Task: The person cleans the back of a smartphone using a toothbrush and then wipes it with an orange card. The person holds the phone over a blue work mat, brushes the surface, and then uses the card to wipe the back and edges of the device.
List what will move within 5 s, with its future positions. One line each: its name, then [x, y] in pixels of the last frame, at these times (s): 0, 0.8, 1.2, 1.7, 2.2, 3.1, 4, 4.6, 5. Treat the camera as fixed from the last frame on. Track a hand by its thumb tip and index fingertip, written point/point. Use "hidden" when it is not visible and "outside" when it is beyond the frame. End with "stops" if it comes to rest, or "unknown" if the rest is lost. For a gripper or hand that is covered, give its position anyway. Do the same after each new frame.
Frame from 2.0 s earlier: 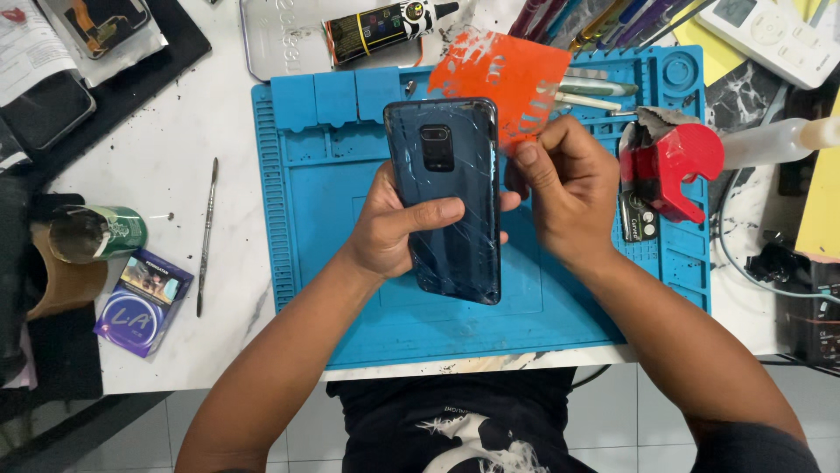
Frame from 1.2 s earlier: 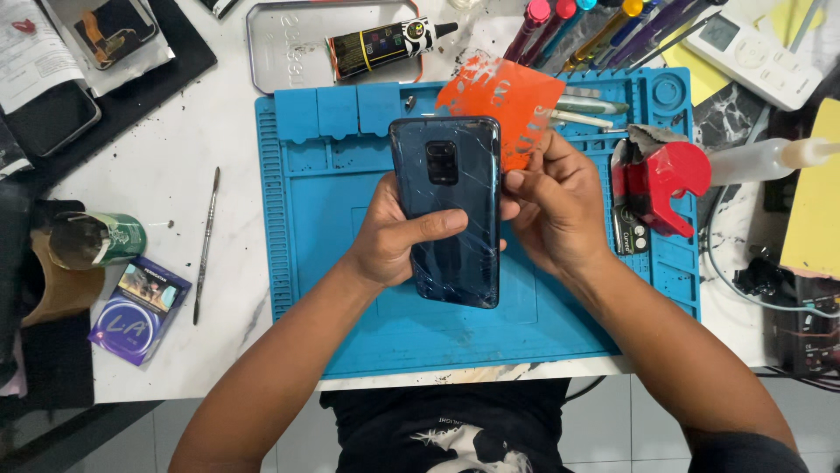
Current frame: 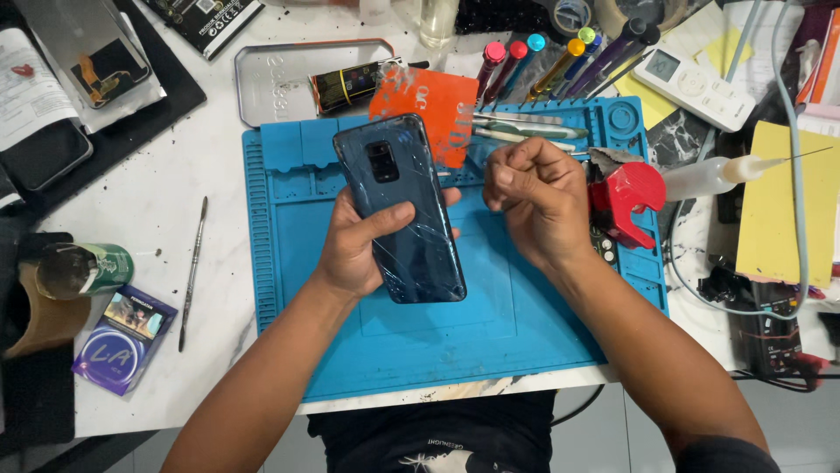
blue smartphone with cracked back: [402, 210] [405, 209] [414, 210] [413, 209] [416, 212] [431, 217] [431, 218] [417, 238] [417, 249]
worn orange plastic card: [425, 114] [534, 159] [522, 167] [525, 174] [522, 179] [530, 179] [526, 171] [524, 164] [493, 180]
left hand: [422, 210]/[424, 165] [431, 206]/[432, 161] [447, 204]/[433, 183] [449, 196]/[436, 191] [445, 202]/[434, 196] [455, 218]/[445, 206] [450, 219]/[446, 191] [440, 220]/[409, 146] [431, 231]/[412, 179]
right hand: [495, 170]/[514, 165] [476, 189]/[488, 180] [464, 191]/[480, 186] [470, 187]/[484, 181] [471, 193]/[484, 186] [472, 184]/[489, 180] [509, 166]/[524, 141] [508, 150]/[514, 142] [478, 172]/[492, 167]

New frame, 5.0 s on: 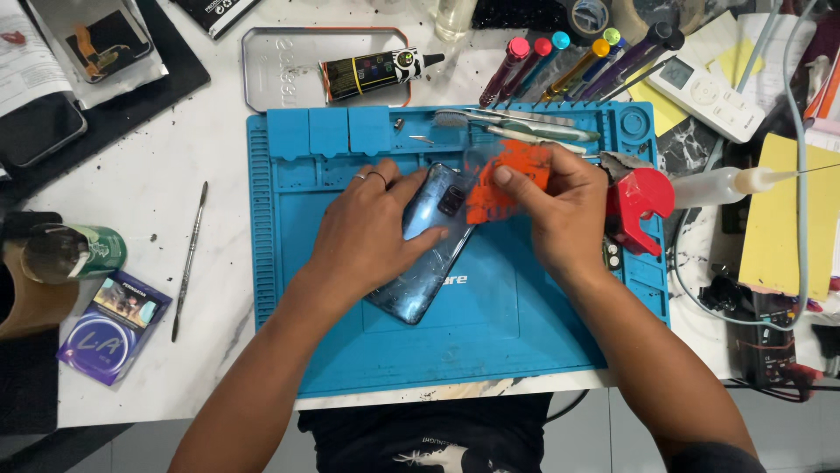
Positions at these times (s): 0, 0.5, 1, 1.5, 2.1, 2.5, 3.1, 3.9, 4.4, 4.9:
worn orange plastic card: [505, 179] [455, 195] [397, 174] [238, 295] [212, 337] [209, 336] [217, 327] [211, 333] stops
white-handled craft knife: [532, 139] [532, 139] [522, 138] [479, 155] hidden hidden hidden hidden hidden hidden
left hand: [438, 228]/[420, 173] [447, 204]/[445, 184] [383, 162]/[384, 156] [224, 297]/[222, 288] [187, 357]/[204, 317] [190, 348]/[218, 321] [219, 337]/[225, 318] [210, 342]/[216, 324] [223, 342]/[221, 327] [226, 336]/[220, 319]
right hand: [490, 170]/[505, 165] [457, 196]/[486, 201] [519, 145]/[523, 138] [509, 142]/[517, 139] [514, 133]/[511, 107] [378, 262]/[338, 250] [271, 290]/[250, 291] [264, 307]/[241, 303] [272, 319]/[235, 302] [288, 329]/[250, 307]

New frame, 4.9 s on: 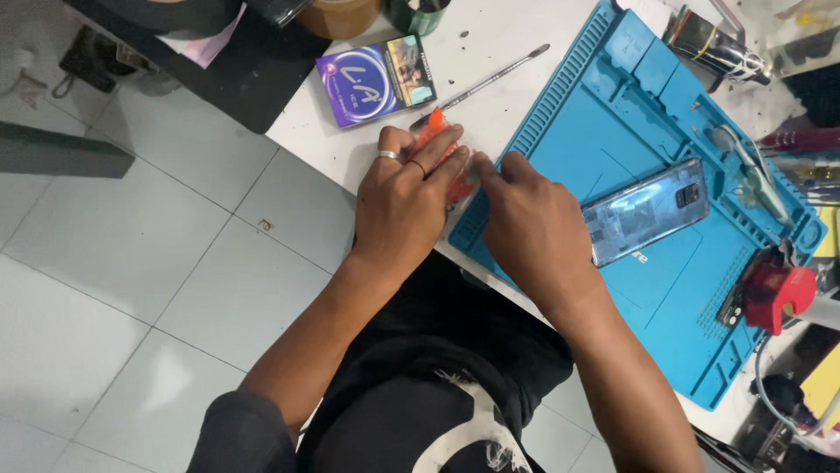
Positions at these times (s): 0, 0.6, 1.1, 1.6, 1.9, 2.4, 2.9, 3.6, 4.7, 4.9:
worn orange plastic card: [445, 155] [445, 154] [448, 163] [569, 233] [595, 218] [598, 199] [688, 195] [759, 194] [710, 168] [704, 170]
white-handled craft knife: hidden hidden [566, 217] [640, 258] [659, 270] [703, 273] [799, 242] hidden [799, 233] [752, 233]
left hand: [450, 171]/[466, 152] [453, 165]/[468, 149] [432, 164]/[470, 155] [552, 228]/[528, 155] [637, 266]/[626, 252] [625, 239]/[625, 236] [703, 243]/[689, 234] [763, 238]/[745, 234] [733, 207]/[717, 195] [725, 212]/[712, 199]
right hand: [512, 204]/[481, 161] [512, 209]/[480, 167] [548, 216]/[553, 160] [601, 253]/[623, 205] [611, 268]/[636, 242] [662, 265]/[684, 237] [781, 231]/[795, 220] [809, 219]/[805, 227] [786, 240]/[796, 226] [750, 232]/[736, 217]

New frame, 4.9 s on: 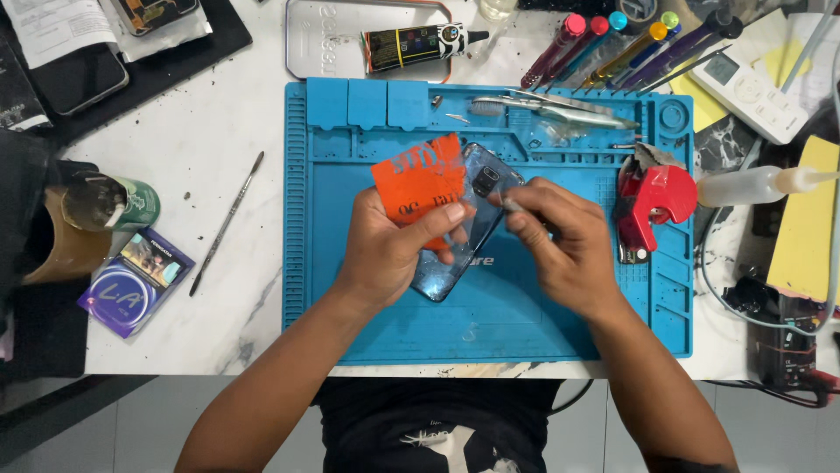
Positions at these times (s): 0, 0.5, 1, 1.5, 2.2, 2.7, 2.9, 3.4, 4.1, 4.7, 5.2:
worn orange plastic card: [423, 183] [412, 173] [421, 182] [425, 182] [422, 180] [433, 182] [434, 186] [437, 189] [442, 194] stops
white-handled craft knife: [514, 208] [499, 219] [487, 222] [485, 225] [477, 231] [483, 234] [484, 236] [487, 236] [494, 233] [495, 230] [501, 227]
left hand: [463, 210]/[460, 196] [461, 207]/[453, 186] [459, 205]/[451, 193] [463, 209]/[460, 191] [456, 201]/[459, 198] [465, 220]/[466, 207] [465, 222]/[467, 213] [470, 226]/[469, 216] [474, 238]/[477, 225] stops
right hand: [507, 210]/[494, 199] [500, 226]/[485, 211] [480, 229]/[474, 215] [484, 228]/[479, 218] [476, 235]/[472, 228] [481, 236]/[474, 231] [483, 239]/[478, 231] [485, 239]/[477, 234] [494, 233]/[485, 223] [494, 236]/[488, 220] [498, 233]/[492, 221]

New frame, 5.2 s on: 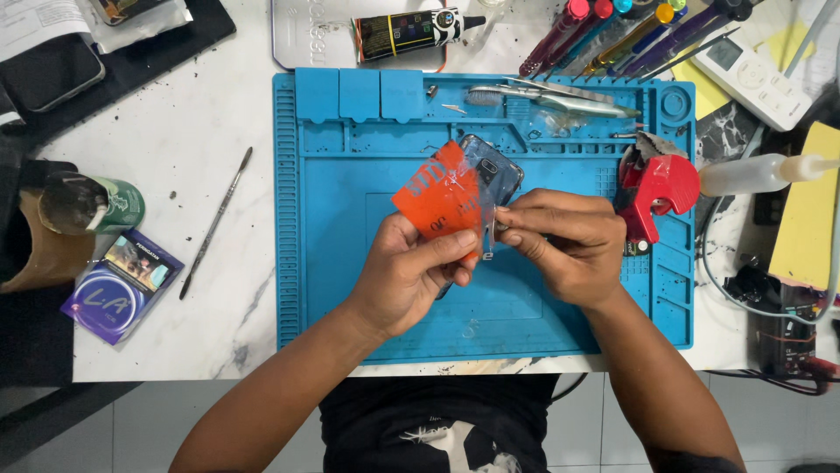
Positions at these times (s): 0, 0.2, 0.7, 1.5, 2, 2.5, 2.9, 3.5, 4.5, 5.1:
blue smartphone with cracked back: [463, 215] [463, 215] [463, 215] [463, 215] [463, 215] [463, 215] [463, 215] [463, 215] [463, 220] [456, 194]
worn orange plastic card: [441, 197] [442, 197] [440, 198] [451, 207] [430, 191] [372, 157] [370, 158] [376, 157] [595, 125] [591, 140]
white-handled craft knife: [501, 226] [499, 230] [500, 230] [568, 165] [604, 130] [586, 171] stops
small clear plastic scrap: hidden hidden [490, 237] [507, 242] [536, 245] hidden hidden hidden hidden hidden
left hand: [472, 238]/[474, 227] [475, 237]/[477, 226] [476, 236]/[477, 225] [486, 252]/[488, 239] [469, 226]/[465, 219] [405, 180]/[407, 167] [405, 177]/[396, 156] [404, 181]/[409, 167] [488, 233]/[456, 127] [481, 171]/[463, 125]
right hand: [498, 231]/[491, 218] [500, 235]/[490, 227] [495, 232]/[492, 225] [509, 227]/[504, 219] [606, 140]/[604, 118] [533, 246]/[541, 226] [532, 248]/[535, 242] [590, 97]/[589, 82] [585, 143]/[619, 127] [570, 149]/[567, 112]

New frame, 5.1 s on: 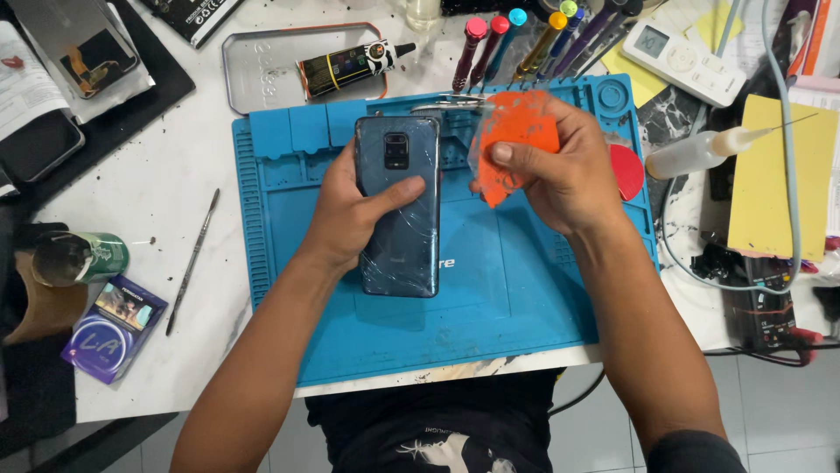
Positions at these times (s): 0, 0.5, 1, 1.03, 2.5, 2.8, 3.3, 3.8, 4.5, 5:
worn orange plastic card: [514, 142] [487, 170] [486, 166] [486, 166] [473, 193] [486, 181] [489, 170] [489, 167] [493, 175] [504, 172]
left hand: [421, 183]/[406, 142] [420, 182]/[411, 162] [422, 182]/[408, 160] [422, 183]/[408, 160] [428, 192]/[397, 168] [427, 193]/[396, 166] [431, 195]/[400, 167] [432, 197]/[406, 174] [434, 197]/[408, 174] [443, 202]/[426, 179]
right hand: [494, 153]/[492, 118] [450, 179]/[465, 167] [450, 174]/[461, 166] [451, 174]/[462, 165] [456, 178]/[457, 179] [450, 180]/[464, 171] [450, 176]/[460, 174] [449, 176]/[460, 184] [459, 177]/[464, 176] [464, 173]/[474, 187]

